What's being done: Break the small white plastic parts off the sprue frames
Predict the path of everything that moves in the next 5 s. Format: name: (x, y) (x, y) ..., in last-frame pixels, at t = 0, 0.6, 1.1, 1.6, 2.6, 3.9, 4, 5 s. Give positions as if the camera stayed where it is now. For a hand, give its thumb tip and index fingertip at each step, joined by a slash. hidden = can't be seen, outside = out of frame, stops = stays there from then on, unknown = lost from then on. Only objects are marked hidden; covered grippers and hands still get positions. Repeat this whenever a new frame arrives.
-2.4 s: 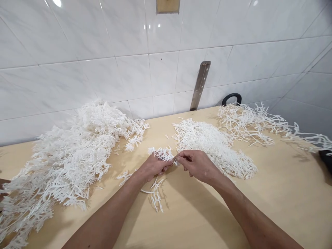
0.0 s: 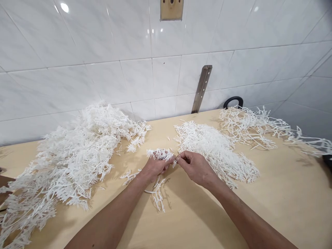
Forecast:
white branched plastic sprue: (161, 155) (164, 157) (163, 157) (162, 156) (160, 156) (168, 158) (169, 158) (170, 155)
right hand: (178, 158)/(178, 165) (178, 165)/(179, 168) (197, 152)/(196, 151) (179, 158)/(176, 161) (183, 158)/(183, 163) (179, 154)/(180, 162) (179, 152)/(183, 162) (179, 161)/(181, 163)

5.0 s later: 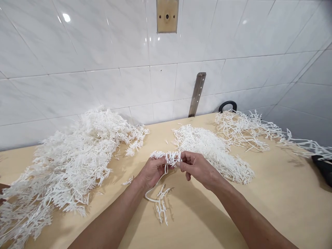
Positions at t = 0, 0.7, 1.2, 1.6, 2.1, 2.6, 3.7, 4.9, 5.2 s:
left hand: (171, 158)/(173, 159) (172, 156)/(173, 160) (169, 152)/(172, 160) (169, 151)/(169, 158) (171, 154)/(171, 157) (175, 158)/(174, 158) (167, 151)/(168, 152) (165, 149)/(170, 156) (164, 148)/(169, 156)
right hand: (177, 163)/(179, 166) (172, 163)/(174, 166) (172, 165)/(175, 167) (178, 156)/(179, 161) (178, 158)/(178, 160) (179, 155)/(179, 162) (179, 155)/(179, 161) (181, 152)/(181, 161) (181, 151)/(181, 161)

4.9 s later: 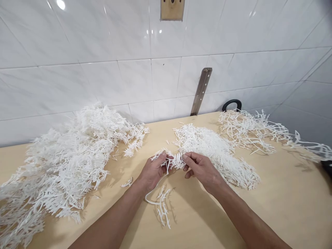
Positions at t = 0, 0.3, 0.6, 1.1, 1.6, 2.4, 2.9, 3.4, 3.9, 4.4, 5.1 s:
left hand: (166, 152)/(171, 159) (165, 150)/(170, 158) (164, 150)/(170, 157) (163, 148)/(169, 155) (167, 151)/(171, 155) (177, 161)/(176, 164) (175, 162)/(176, 161) (175, 164)/(178, 158) (174, 160)/(174, 162) (174, 161)/(174, 160) (176, 163)/(174, 164)
right hand: (183, 155)/(183, 164) (183, 154)/(183, 164) (183, 155)/(182, 163) (178, 160)/(181, 166) (181, 155)/(181, 161) (190, 152)/(191, 154) (181, 158)/(183, 165) (180, 161)/(179, 165) (181, 160)/(181, 163) (184, 155)/(180, 162) (179, 160)/(180, 160)

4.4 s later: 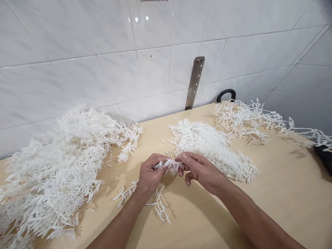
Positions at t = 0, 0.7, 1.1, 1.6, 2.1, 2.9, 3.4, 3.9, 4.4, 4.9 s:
white branched plastic sprue: (168, 165) (169, 166) (168, 170) (169, 179) (170, 182) (171, 183) (172, 183) (171, 181) stops
left hand: (171, 164)/(171, 162) (172, 167)/(171, 167) (168, 161)/(168, 169) (174, 168)/(171, 176) (179, 173)/(173, 176) (180, 175)/(174, 176) (180, 172)/(172, 177) (178, 169)/(173, 174) (178, 165)/(174, 171) (177, 166)/(172, 171)
right hand: (180, 158)/(177, 165) (175, 163)/(176, 162) (175, 166)/(176, 164) (177, 170)/(175, 168) (186, 165)/(180, 160) (180, 169)/(177, 173) (180, 166)/(176, 171) (199, 148)/(197, 147) (180, 165)/(177, 169) (180, 166)/(178, 171)

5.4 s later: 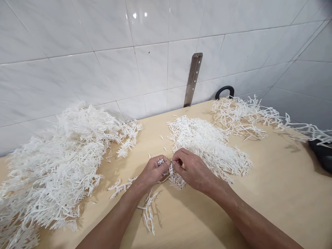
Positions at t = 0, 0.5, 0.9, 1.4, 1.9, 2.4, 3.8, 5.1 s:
left hand: (174, 160)/(168, 169) (172, 158)/(168, 164) (171, 157)/(168, 164) (171, 161)/(167, 169) (172, 158)/(167, 165) (171, 156)/(166, 164) (167, 155)/(163, 162) (167, 158)/(164, 164)
right hand: (176, 162)/(175, 166) (188, 147)/(186, 145) (173, 159)/(171, 163) (175, 164)/(173, 168) (195, 144)/(193, 142) (173, 163)/(171, 166) (186, 149)/(183, 147) (174, 167)/(174, 169)

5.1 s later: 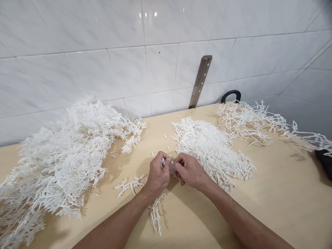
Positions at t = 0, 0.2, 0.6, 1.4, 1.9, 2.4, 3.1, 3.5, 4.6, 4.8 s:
white branched plastic sprue: (170, 167) (169, 166) (169, 167) (168, 167) (170, 166) (166, 171) (164, 168) (165, 163) (168, 162) (170, 162)
left hand: (171, 156)/(168, 162) (169, 153)/(165, 160) (169, 153)/(166, 160) (169, 154)/(166, 160) (167, 154)/(165, 160) (167, 153)/(165, 149) (166, 159)/(166, 149) (161, 151)/(161, 146) (159, 153)/(161, 146) (173, 161)/(175, 154)
right hand: (177, 166)/(177, 168) (182, 159)/(183, 161) (196, 144)/(195, 144) (174, 164)/(174, 169) (181, 159)/(182, 162) (208, 140)/(209, 137) (177, 158)/(177, 162) (175, 167)/(177, 172) (176, 161)/(178, 167) (176, 163)/(177, 168)

